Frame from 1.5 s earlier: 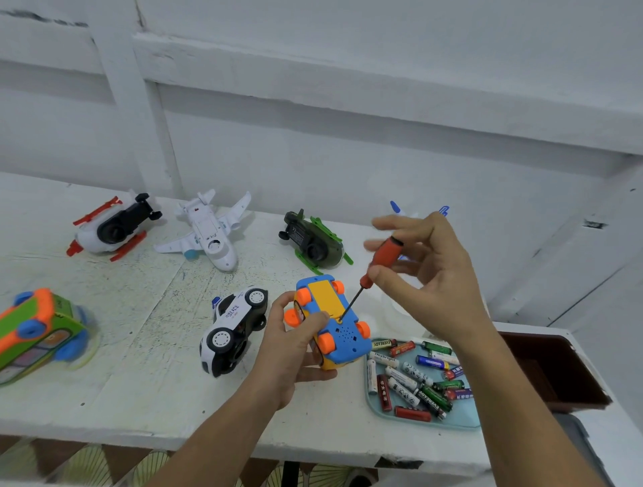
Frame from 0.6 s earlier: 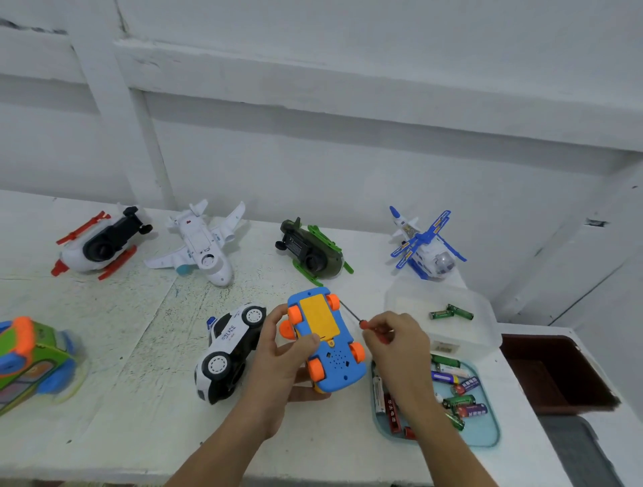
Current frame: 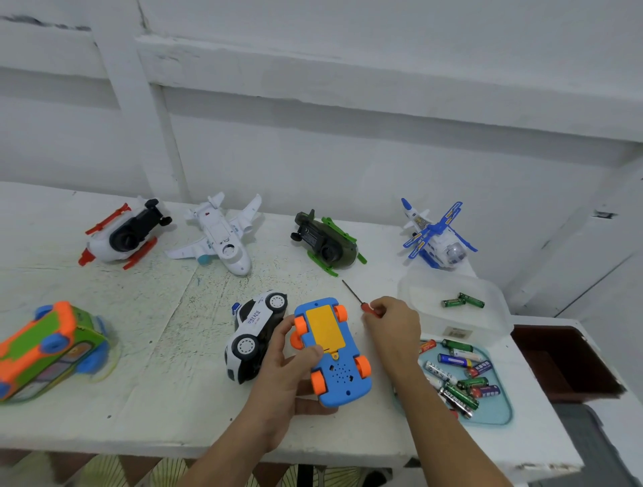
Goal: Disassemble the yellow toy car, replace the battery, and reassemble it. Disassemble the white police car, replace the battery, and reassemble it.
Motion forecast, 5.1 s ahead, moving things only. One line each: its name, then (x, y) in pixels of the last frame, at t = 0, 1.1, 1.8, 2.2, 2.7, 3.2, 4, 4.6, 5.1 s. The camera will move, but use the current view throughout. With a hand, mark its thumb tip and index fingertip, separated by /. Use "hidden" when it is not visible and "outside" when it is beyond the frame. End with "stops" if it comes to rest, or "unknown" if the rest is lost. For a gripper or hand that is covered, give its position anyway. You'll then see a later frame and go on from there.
yellow toy phone car: (331, 351) (337, 339) (342, 351) (334, 357) stops
white and black police car: (255, 334) (255, 334) (255, 334) (255, 334) (255, 334) (261, 323) (250, 322) (272, 278) (306, 276)
black battery cover: hidden hidden hidden hidden hidden hidden hidden (255, 253) (298, 250)
left hand: (319, 349)/(310, 319) (313, 323)/(309, 293) (326, 363)/(320, 333) (324, 366)/(315, 334) (333, 361)/(326, 341) (281, 350)/(274, 336) (231, 342)/(223, 313) (259, 293)/(240, 251) (296, 281)/(285, 248)
right hand: (368, 307)/(369, 306) (337, 343)/(349, 312) (355, 364)/(349, 337) (357, 366)/(349, 340) (355, 357)/(352, 338) (355, 362)/(341, 324) (247, 336)/(245, 301) (284, 278)/(268, 262) (370, 301)/(371, 291)

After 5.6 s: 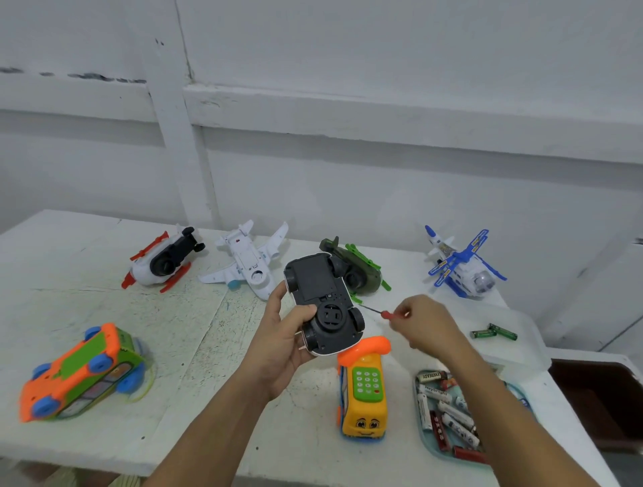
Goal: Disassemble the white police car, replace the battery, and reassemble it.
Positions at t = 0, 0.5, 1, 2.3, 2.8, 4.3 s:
red-handled screwdriver: (390, 316) (408, 240) (382, 269) (366, 272) (363, 271) (379, 233)
white and black police car: (323, 303) (324, 301) (325, 299) (328, 300) (321, 294) (341, 286)
black battery cover: (314, 278) (315, 275) (316, 273) (317, 272) (309, 268) (333, 260)
left hand: (316, 309)/(302, 277) (318, 309)/(298, 272) (319, 308)/(294, 270) (322, 313)/(296, 272) (316, 308)/(288, 268) (335, 297)/(313, 257)
right hand: (393, 315)/(397, 320) (429, 220)/(430, 221) (390, 256)/(390, 254) (376, 277)/(377, 240) (384, 270)/(379, 234) (376, 238)/(376, 212)

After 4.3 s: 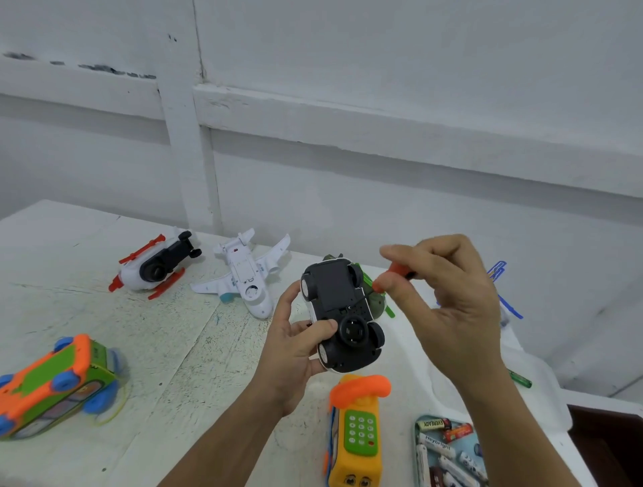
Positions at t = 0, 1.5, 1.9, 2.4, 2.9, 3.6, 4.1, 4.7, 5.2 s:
red-handled screwdriver: (392, 275) (349, 298) (283, 316) (256, 337) (243, 328) (276, 363) (278, 369) (488, 276) (618, 331)
white and black police car: (342, 314) (273, 330) (215, 343) (189, 348) (193, 364) (184, 363) (199, 362) (344, 315) (496, 315)
black battery cover: (335, 286) (268, 300) (224, 312) (204, 316) (209, 329) (257, 366) (266, 387) (273, 390) (273, 390)
black and white battery: hidden hidden hidden hidden hidden (97, 332) (106, 331) (321, 283) (579, 287)
green battery: hidden hidden hidden hidden hidden (179, 332) (198, 331) (344, 284) (492, 284)
black and white battery: hidden hidden hidden hidden hidden (170, 333) (188, 330) (333, 283) (480, 281)
left hand: (334, 328)/(314, 280) (262, 324)/(251, 297) (204, 336)/(201, 305) (176, 341)/(178, 312) (184, 351)/(182, 324) (176, 351)/(169, 328) (188, 351)/(191, 323) (336, 306)/(330, 278) (491, 304)/(474, 275)
right hand: (386, 273)/(388, 245) (332, 309)/(370, 270) (262, 327)/(297, 297) (237, 339)/(275, 317) (211, 335)/(237, 327) (251, 375)/(263, 370) (259, 379)/(279, 381) (467, 261)/(444, 267) (571, 308)/(567, 314)

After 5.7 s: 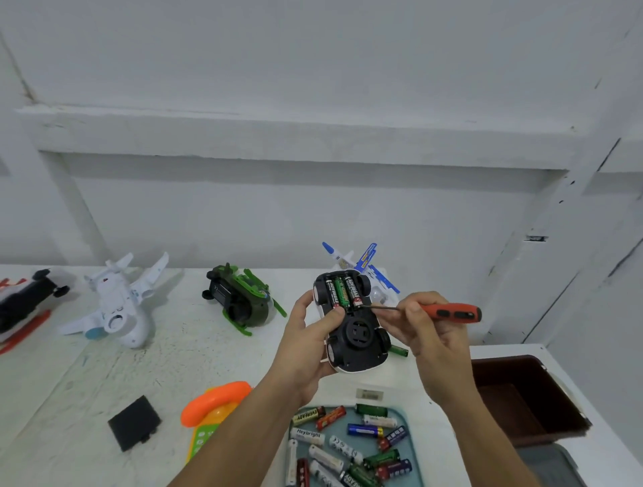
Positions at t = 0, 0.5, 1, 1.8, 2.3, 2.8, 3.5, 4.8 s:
red-handled screwdriver: (434, 311) (445, 316) (413, 268) (429, 254) (418, 268) (418, 252) (440, 272) (414, 306)
white and black police car: (351, 320) (349, 331) (354, 333) (354, 336) (356, 335) (357, 338) (350, 335) (349, 322)
black and white battery: (354, 290) (364, 308) (375, 310) (421, 378) stops
green battery: (343, 292) (346, 306) (351, 307) (351, 310) (349, 308) (354, 310) (380, 378) (380, 378)
black and white battery: (333, 293) (338, 305) (343, 308) (344, 309) (341, 307) (345, 308) (337, 305) (333, 297)
left hand: (344, 310)/(330, 289) (347, 319)/(329, 293) (352, 321)/(332, 292) (352, 324)/(336, 295) (351, 326)/(339, 299) (354, 327)/(335, 296) (344, 316)/(335, 296) (331, 309)/(329, 294)
right hand: (408, 292)/(401, 307) (421, 308)/(416, 315) (392, 267)/(385, 279) (410, 266)/(410, 280) (397, 267)/(386, 279) (396, 255)/(389, 274) (418, 281)/(412, 298) (395, 299)/(379, 306)

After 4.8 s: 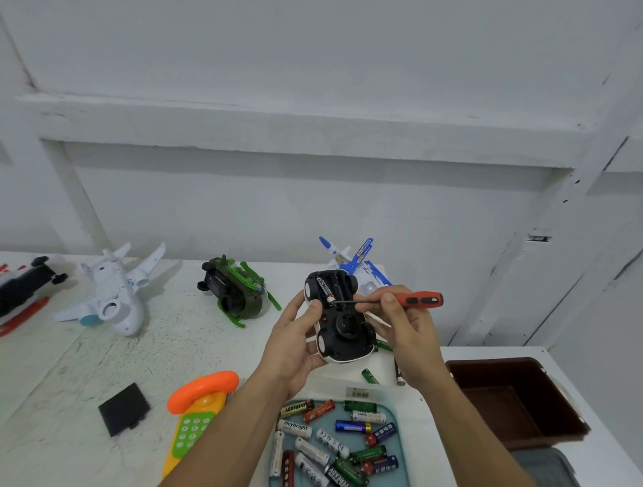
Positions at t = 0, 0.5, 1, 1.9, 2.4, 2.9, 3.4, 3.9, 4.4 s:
red-handled screwdriver: (404, 300) (402, 254) (385, 243) (396, 285) (276, 330) (248, 342) (242, 403) stops
white and black police car: (340, 315) (345, 321) (343, 324) (315, 304) (197, 296) (161, 327) (165, 336) (207, 339) (219, 342)
black and white battery: (327, 291) (336, 298) (347, 310) (382, 361) stops
left hand: (321, 302)/(321, 287) (329, 306)/(324, 286) (331, 307)/(325, 286) (296, 294)/(293, 274) (167, 287)/(181, 268) (129, 317)/(149, 298) (133, 325)/(156, 305) (174, 327)/(196, 303) (189, 330)/(205, 304)
right hand: (385, 293)/(368, 299) (380, 253)/(367, 267) (365, 251)/(358, 267) (378, 284)/(373, 306) (260, 350)/(270, 340) (244, 361)/(257, 357) (262, 373)/(264, 352) (300, 414)/(293, 408) (308, 454)/(304, 464)

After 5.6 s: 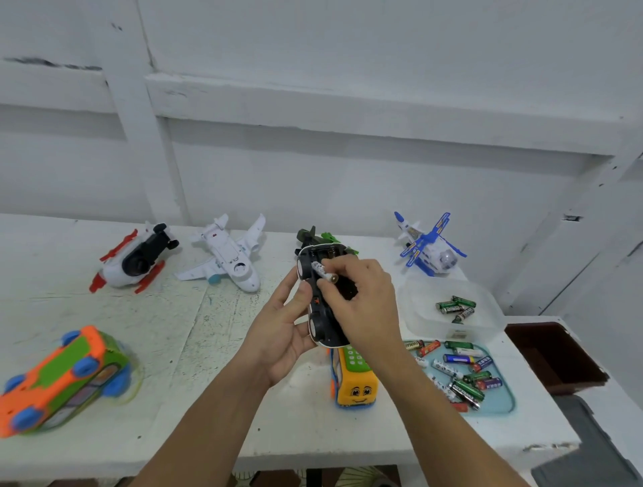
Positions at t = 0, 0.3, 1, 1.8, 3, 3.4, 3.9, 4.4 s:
white and black police car: (323, 295) (321, 298) (341, 293) (353, 301) (359, 300) (356, 299) (362, 299) (363, 301)
white battery: (323, 271) (311, 274) (324, 269) (332, 276) (338, 274) (335, 274) (341, 274) (342, 275)
white battery: (412, 360) (412, 360) (412, 360) (409, 309) (347, 272) (345, 272) (351, 272) (352, 272)
white battery: (409, 376) (409, 376) (409, 376) (409, 376) (409, 376) (409, 376) (414, 366) (380, 266)
left hand: (310, 281)/(316, 262) (303, 283)/(311, 266) (319, 283)/(320, 264) (329, 292)/(327, 272) (338, 289)/(330, 268) (333, 289)/(329, 269) (339, 289)/(335, 268) (345, 289)/(339, 266)
right hand: (321, 280)/(319, 268) (317, 285)/(308, 272) (417, 285)/(407, 288) (412, 314)/(411, 293) (354, 262)/(359, 244) (410, 353)/(412, 350) (413, 346)/(416, 344) (391, 277)/(389, 262)

